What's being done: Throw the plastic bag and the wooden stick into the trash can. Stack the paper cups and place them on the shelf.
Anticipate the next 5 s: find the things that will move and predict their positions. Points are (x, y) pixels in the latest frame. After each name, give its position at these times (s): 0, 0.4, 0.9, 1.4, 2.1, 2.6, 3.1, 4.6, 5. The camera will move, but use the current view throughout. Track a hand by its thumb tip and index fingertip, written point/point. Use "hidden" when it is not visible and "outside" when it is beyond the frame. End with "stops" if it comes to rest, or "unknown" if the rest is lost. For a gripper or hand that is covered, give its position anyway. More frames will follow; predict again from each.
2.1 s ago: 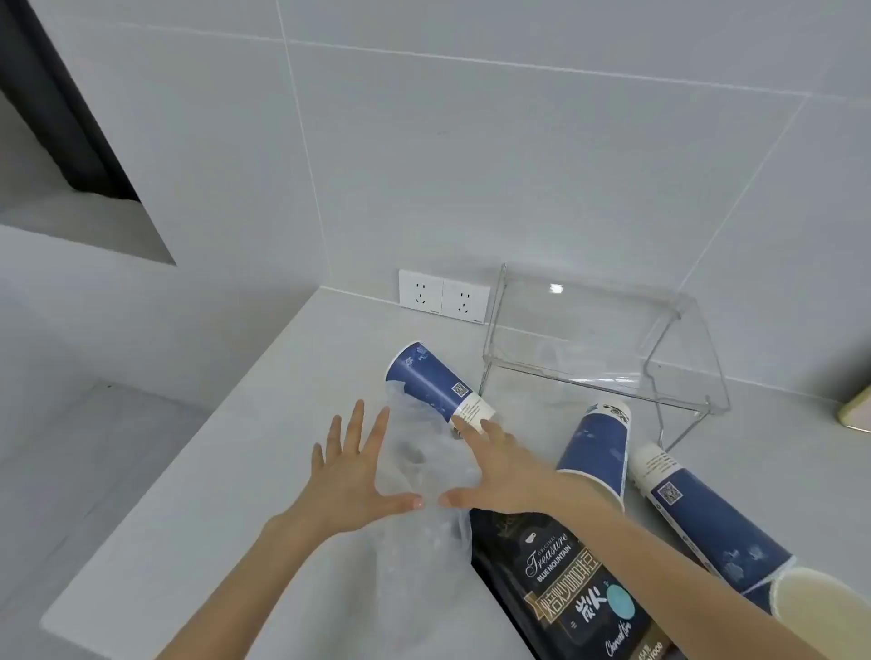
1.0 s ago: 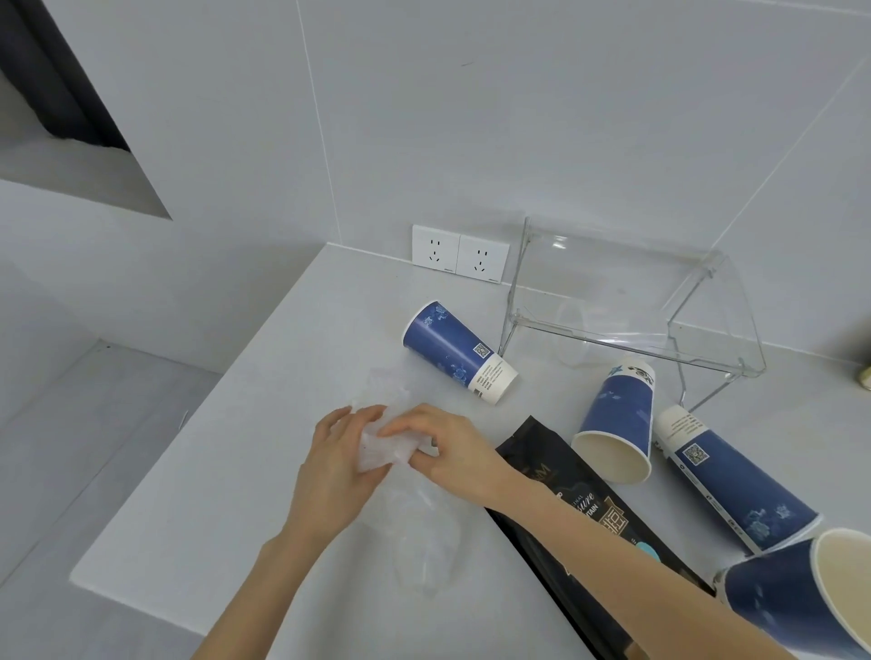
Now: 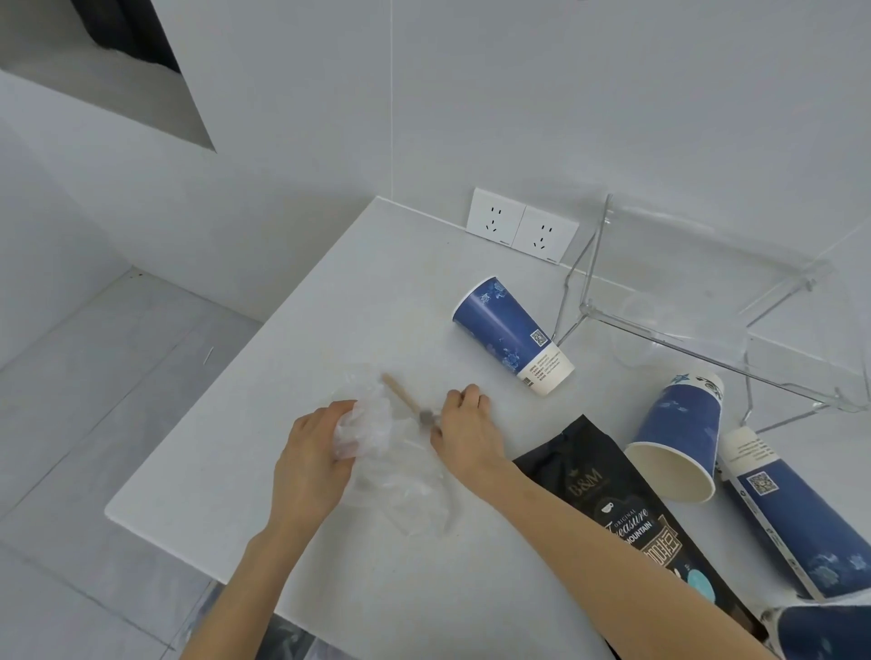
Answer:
translucent plastic bag: (392, 460) (388, 461) (340, 585) outside outside (235, 648) (259, 618) stops
wooden stick with small wrapper: (411, 404) (432, 402) (436, 444) (215, 629) outside (253, 596) hidden hidden hidden
left hand: (346, 443)/(355, 398) (342, 444)/(348, 400) (290, 559)/(269, 512) outside outside (200, 656)/(183, 648) (231, 632)/(221, 635) outside outside/(218, 546)
right hand: (443, 425)/(451, 396) (457, 426)/(459, 405) (426, 458)/(423, 478) (227, 637)/outside outside (263, 613)/(265, 615) (286, 604)/(294, 593) outside/(57, 638) (314, 651)/(321, 534)

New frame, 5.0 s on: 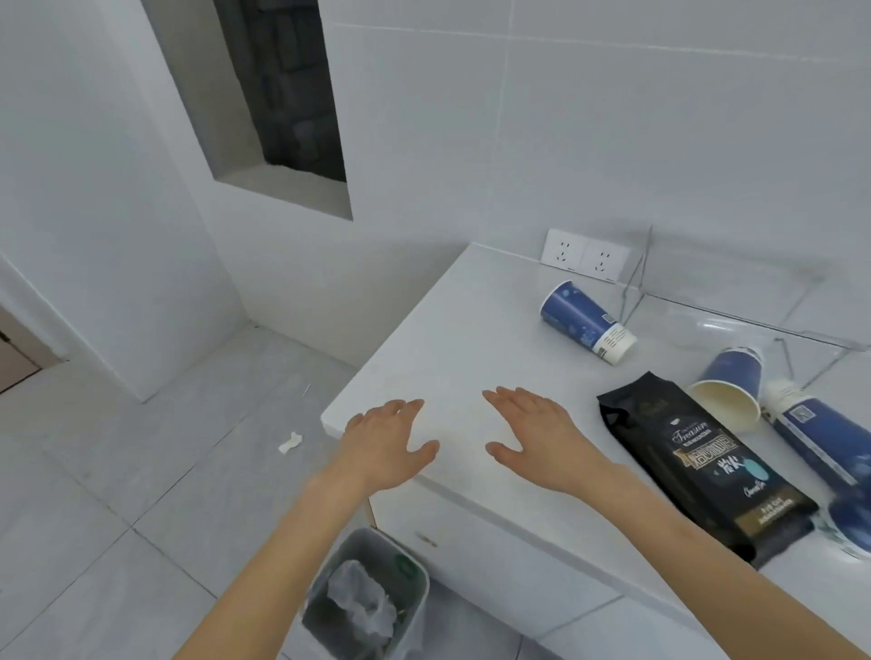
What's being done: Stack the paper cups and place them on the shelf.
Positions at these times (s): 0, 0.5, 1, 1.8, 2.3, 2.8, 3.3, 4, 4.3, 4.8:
blue paper cup: (587, 321) (587, 321) (587, 321) (591, 321) (598, 299) (595, 317) (592, 329) (619, 296) (677, 242) (721, 195)
blue paper cup: (729, 385) (729, 385) (729, 385) (716, 376) (746, 348) (688, 229) (595, 298) (612, 264) (681, 200) (734, 151)
left hand: (449, 433)/(432, 388) (631, 396)/(606, 354) (635, 339)/(610, 308) (567, 298)/(553, 293) (592, 281)/(594, 280) (603, 312)/(590, 272) (601, 319)/(578, 270) (614, 278)/(585, 232) (673, 217)/(657, 172) (717, 162)/(712, 138)
right hand: (495, 435)/(491, 380) (671, 410)/(659, 364) (735, 381)/(721, 347) (720, 375)/(707, 350) (785, 295)/(761, 292) (737, 173)/(714, 179) (634, 262)/(613, 263) (653, 268)/(633, 256) (721, 210)/(706, 200) (769, 158)/(756, 150)

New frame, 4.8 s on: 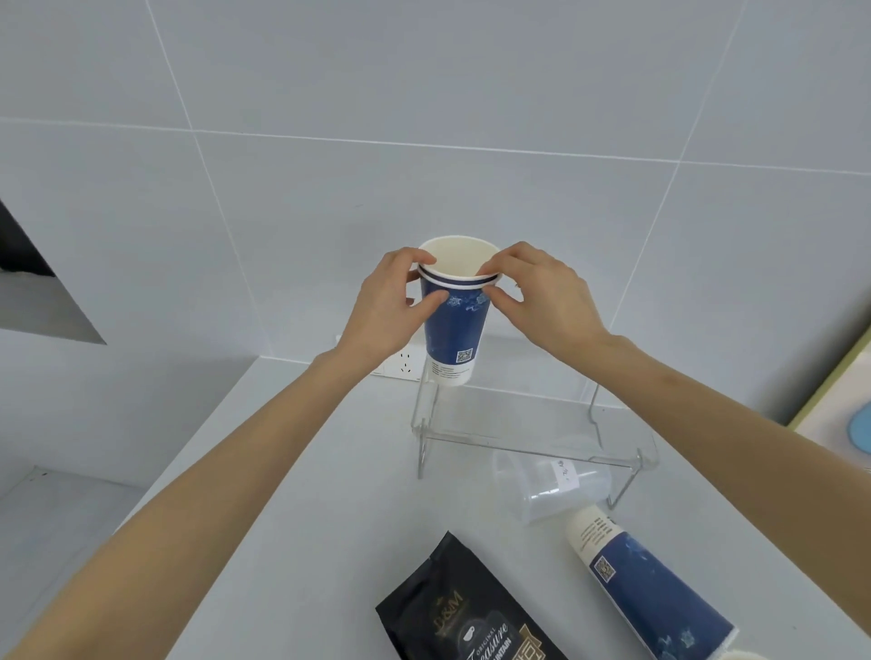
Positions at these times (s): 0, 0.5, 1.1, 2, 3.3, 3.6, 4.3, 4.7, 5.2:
blue paper cup: (455, 327) (455, 321) (454, 315) (446, 302) stops
blue paper cup: (648, 589) (648, 589) (648, 589) (648, 589) (612, 608) (615, 628) (633, 659) (612, 630) (548, 451)
blue paper cup: outside outside outside outside outside (841, 571) (681, 639) (653, 605) (580, 402)
left hand: (439, 286)/(430, 255) (437, 286)/(434, 262) (446, 308)/(435, 256) outside/(686, 567) outside/(609, 543) outside/(608, 549) outside/(640, 560) (637, 644)/(652, 612) (530, 426)/(534, 379)
right hand: (492, 279)/(481, 265) (482, 278)/(475, 267) (507, 316)/(498, 267) (720, 586)/(675, 524) (858, 436)/(839, 447) (800, 449)/(797, 467) (706, 637)/(667, 595) (697, 629)/(663, 600) (611, 419)/(593, 396)

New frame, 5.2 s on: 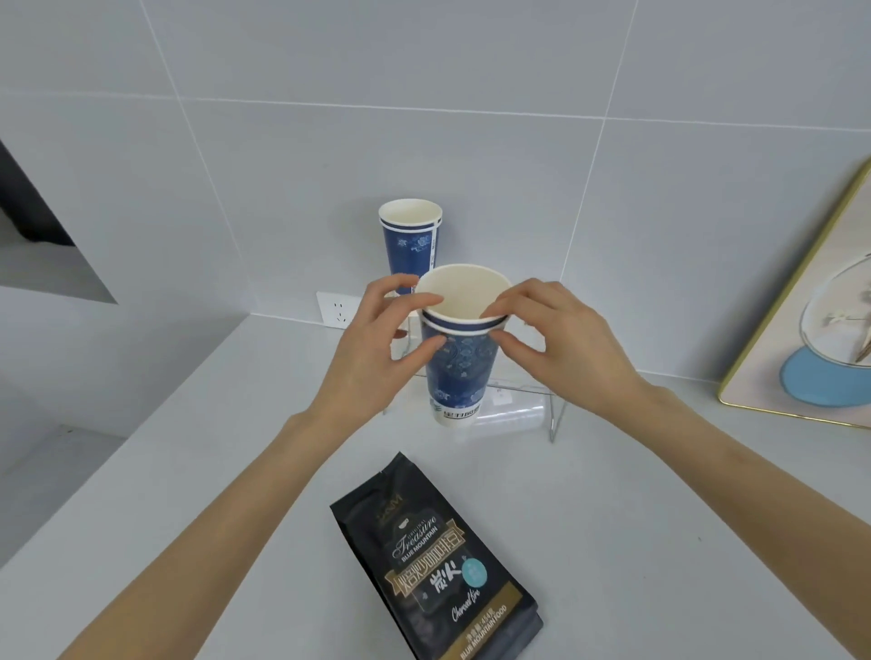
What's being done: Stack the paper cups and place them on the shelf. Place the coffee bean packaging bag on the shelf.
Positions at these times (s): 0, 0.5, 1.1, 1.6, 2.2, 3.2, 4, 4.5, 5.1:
blue paper cup: (460, 363) (460, 287) (465, 258) (471, 262) stops
blue paper cup: (463, 305) (460, 232) (466, 215) (474, 217) stops
black coffee bean bag: (435, 565) (435, 565) (435, 565) (435, 565) (435, 565) (443, 562) (451, 554) (459, 442) (520, 285)
left hand: (433, 332)/(437, 293) (440, 273)/(449, 235) (449, 256)/(455, 219) (457, 251)/(463, 215) (438, 281)/(445, 242) (372, 539)/(342, 514) (395, 533)/(389, 548) (400, 431)/(402, 428) (472, 259)/(472, 262)
right hand: (493, 323)/(484, 306) (485, 248)/(480, 237) (483, 236)/(480, 228) (491, 234)/(485, 223) (495, 278)/(488, 235) (456, 513)/(458, 485) (471, 511)/(481, 513) (505, 436)/(516, 449) (580, 272)/(586, 278)

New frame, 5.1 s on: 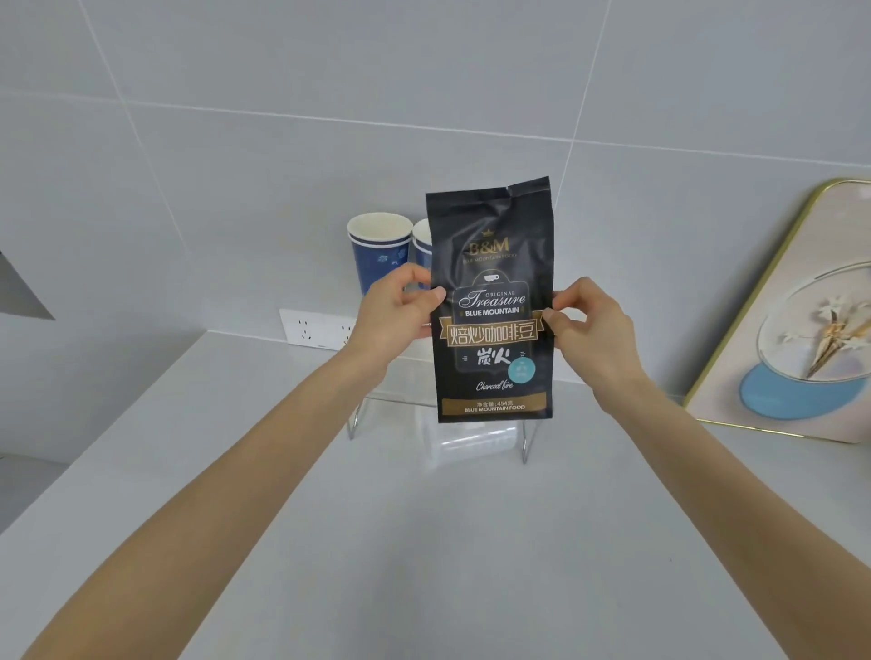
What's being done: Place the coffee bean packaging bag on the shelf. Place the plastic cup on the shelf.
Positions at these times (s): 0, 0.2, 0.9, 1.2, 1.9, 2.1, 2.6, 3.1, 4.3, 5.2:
black coffee bean bag: (491, 306) (507, 271) (522, 275) stops
clear plastic cup: (470, 440) (470, 440) (470, 440) (470, 440) (470, 440) (470, 440) (470, 440) (459, 433) (410, 470) (382, 313)
left hand: (441, 284)/(441, 288) (461, 249)/(462, 246) (501, 306)/(478, 271) (502, 329)/(471, 283) (469, 345)/(452, 305) (447, 385)/(443, 360) (426, 456)/(417, 425) (433, 445)/(433, 453) (400, 479)/(396, 429) (366, 315)/(359, 278)
right hand: (551, 298)/(557, 305) (561, 274)/(566, 278) (556, 294)/(556, 297) (555, 291)/(555, 292) (530, 355)/(546, 312) (512, 397)/(511, 360) (489, 503)/(481, 441) (481, 496)/(475, 438) (421, 489)/(444, 419) (386, 329)/(413, 267)

